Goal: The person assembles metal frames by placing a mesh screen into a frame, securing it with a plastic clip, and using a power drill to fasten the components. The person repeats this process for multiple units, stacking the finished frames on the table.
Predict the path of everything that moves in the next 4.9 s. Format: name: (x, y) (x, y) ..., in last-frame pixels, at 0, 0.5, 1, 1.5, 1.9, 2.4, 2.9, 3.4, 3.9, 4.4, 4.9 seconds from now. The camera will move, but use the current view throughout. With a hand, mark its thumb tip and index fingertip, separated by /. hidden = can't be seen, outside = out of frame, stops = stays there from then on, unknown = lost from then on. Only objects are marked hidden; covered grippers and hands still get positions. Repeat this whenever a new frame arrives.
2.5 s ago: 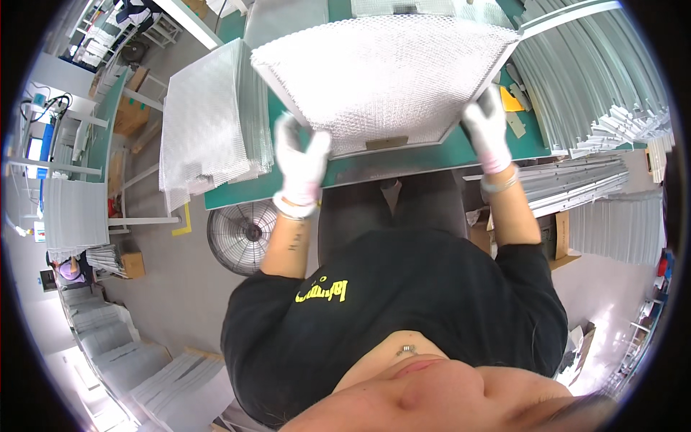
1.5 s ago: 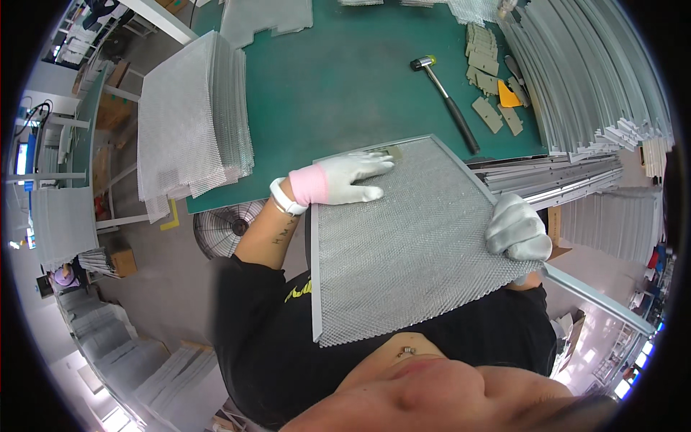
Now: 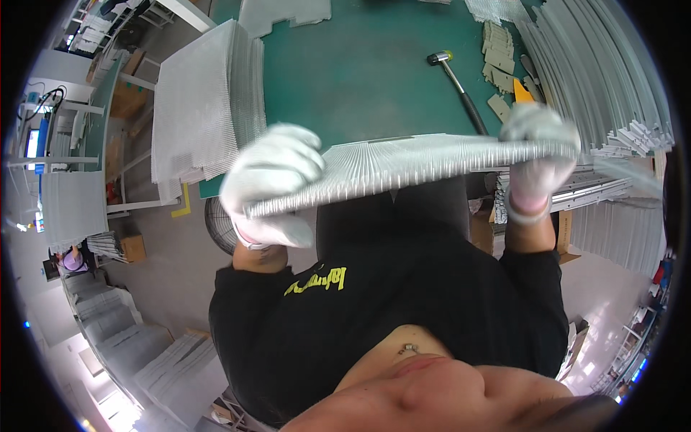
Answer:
metal-framed mesh filter: (399, 167) (398, 92) (381, 105) (356, 111) (362, 102) (358, 104) (343, 112) (341, 99) (355, 102) (366, 110) (356, 57)
left hand: (320, 205)/(309, 168) (278, 88)/(266, 74) (289, 92)/(274, 73) (292, 79)/(210, 75) (281, 76)/(235, 73) (266, 75)/(230, 63) (268, 77)/(238, 62) (255, 79)/(242, 58) (282, 85)/(245, 70) (276, 107)/(237, 96) (233, 48)/(201, 22)
right hand: (550, 160)/(531, 132) (507, 65)/(578, 17) (504, 79)/(457, 36) (441, 71)/(374, 47) (438, 57)/(363, 29) (373, 54)/(333, 28) (330, 67)/(264, 57) (387, 43)/(311, 32) (446, 46)/(384, 2) (475, 66)/(428, 36) (509, 85)/(517, 57)

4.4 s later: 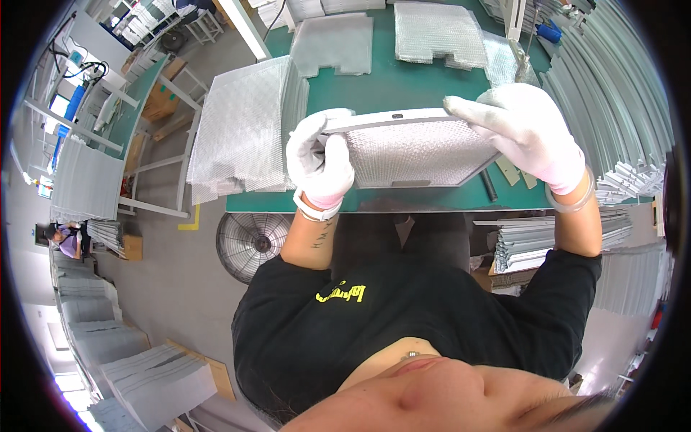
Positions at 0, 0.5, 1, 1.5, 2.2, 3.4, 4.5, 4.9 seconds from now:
metal-framed mesh filter: (408, 149) (406, 109) (384, 120) (397, 125) (394, 118) (391, 120) (376, 112) (381, 117)
black-handled mallet: (489, 185) (489, 185) (489, 185) (477, 187) (620, 155) (496, 183) stops
power drill with gray fastening attachment: (515, 19) (515, 19) (515, 19) (515, 19) (515, 19) (503, 60) (456, 70) (442, 88)
left hand: (337, 136)/(315, 118) (317, 80)/(303, 51) (484, 150)/(516, 132) (494, 145)/(492, 118) (496, 133)/(484, 127) (498, 137)/(486, 136) (494, 140)/(496, 132) (498, 141)/(495, 139)
right hand: (487, 124)/(458, 100) (513, 143)/(521, 119) (498, 181)/(501, 160) (472, 180)/(486, 166) (590, 187)/(604, 146) unknown

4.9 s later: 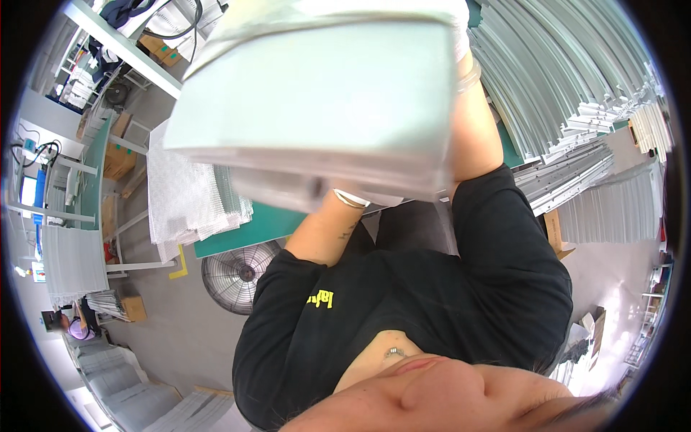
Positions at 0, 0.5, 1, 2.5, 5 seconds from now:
metal-framed mesh filter: (295, 135) (301, 140) (328, 200) (419, 256) (388, 229)
power drill with gray fastening attachment: (324, 97) (399, 52) (403, 93) (374, 150) hidden
left hand: (430, 120)/(425, 119) (420, 145)/(420, 127) (342, 275)/(341, 266) (406, 248)/(403, 226) (391, 197)/(378, 168)
right hand: outside outside outside (534, 23)/outside unknown

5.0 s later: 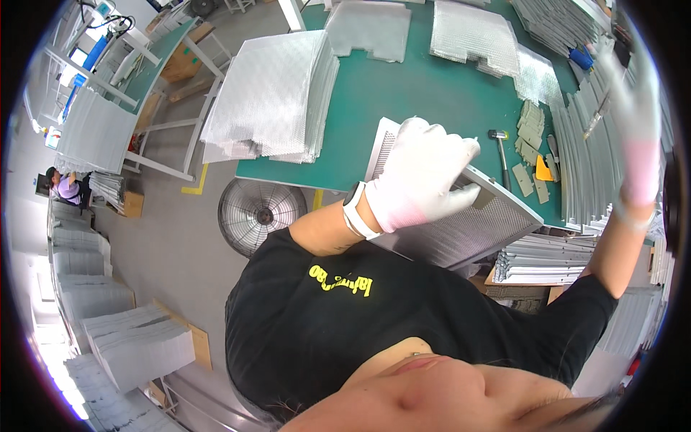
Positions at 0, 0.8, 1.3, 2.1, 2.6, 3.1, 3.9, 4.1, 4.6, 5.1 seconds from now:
notched mesh sheet: (262, 97) (272, 83) (361, 43) (402, 134) (402, 134) (402, 134) hidden hidden hidden hidden
notched fine mesh sheet: (367, 30) (367, 30) (367, 30) (367, 30) (361, 29) (389, 100) (402, 135) stops
left hand: (471, 190)/(475, 159) (277, 153)/(279, 121) (372, 170)/(386, 130) unknown

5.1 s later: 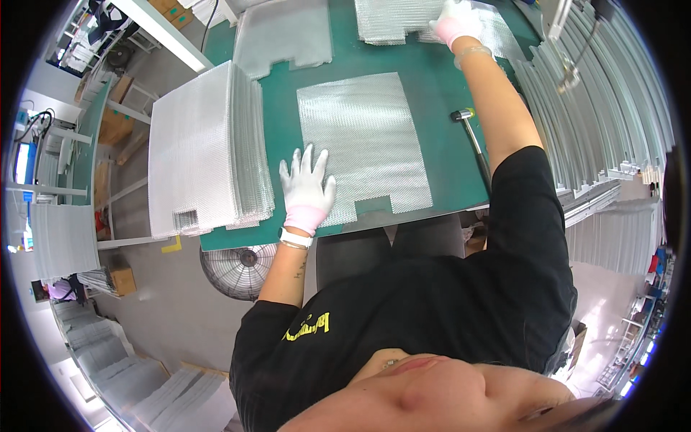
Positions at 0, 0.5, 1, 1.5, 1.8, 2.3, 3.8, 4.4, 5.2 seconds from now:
notched mesh sheet: (405, 17) (416, 10) (350, 128) (362, 140) (361, 146) (363, 147) (365, 152) hidden hidden
notched mesh sheet: (192, 149) (192, 149) (192, 149) (192, 149) (192, 149) (192, 149) (362, 147) (362, 144) (367, 143)
left hand: (332, 177)/(326, 149) (332, 174)/(325, 147) (315, 181)/(309, 149) (325, 185)/(292, 152) (324, 181)/(308, 152) (323, 184)/(312, 159) (292, 201)/(287, 174) (336, 187)/(299, 158) (330, 192)/(300, 161)
right hand: (446, 23)/(457, 3) outside (442, 158)/(465, 121) (420, 185)/(426, 150) (413, 184)/(419, 155) (414, 186)/(420, 162) (437, 188)/(444, 159) (412, 185)/(416, 162) (436, 155)/(437, 139)

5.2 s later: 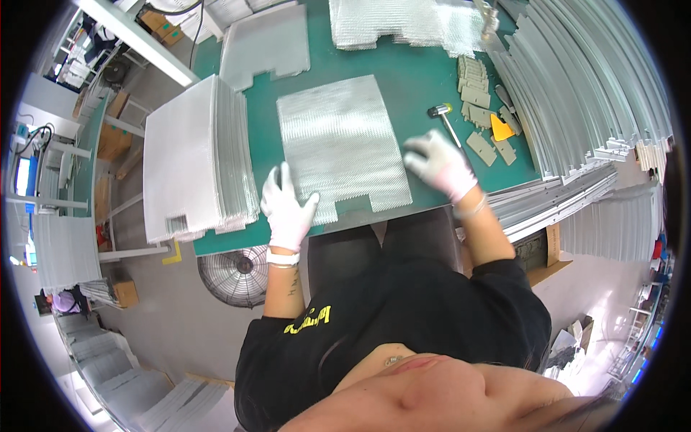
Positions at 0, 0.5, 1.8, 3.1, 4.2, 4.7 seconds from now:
notched mesh sheet: (462, 27) (462, 27) (474, 20) (357, 41) (340, 149) (340, 147)
left hand: (313, 196)/(282, 169) (328, 189)/(317, 158) (311, 196)/(296, 168) (327, 181)/(308, 141) (322, 188)/(296, 163) (320, 192)/(309, 161)
right hand: (413, 153)/(414, 137) (493, 40)/(497, 47) outside (415, 105)/(449, 58) (389, 170)/(397, 141) (461, 144)/(465, 128)

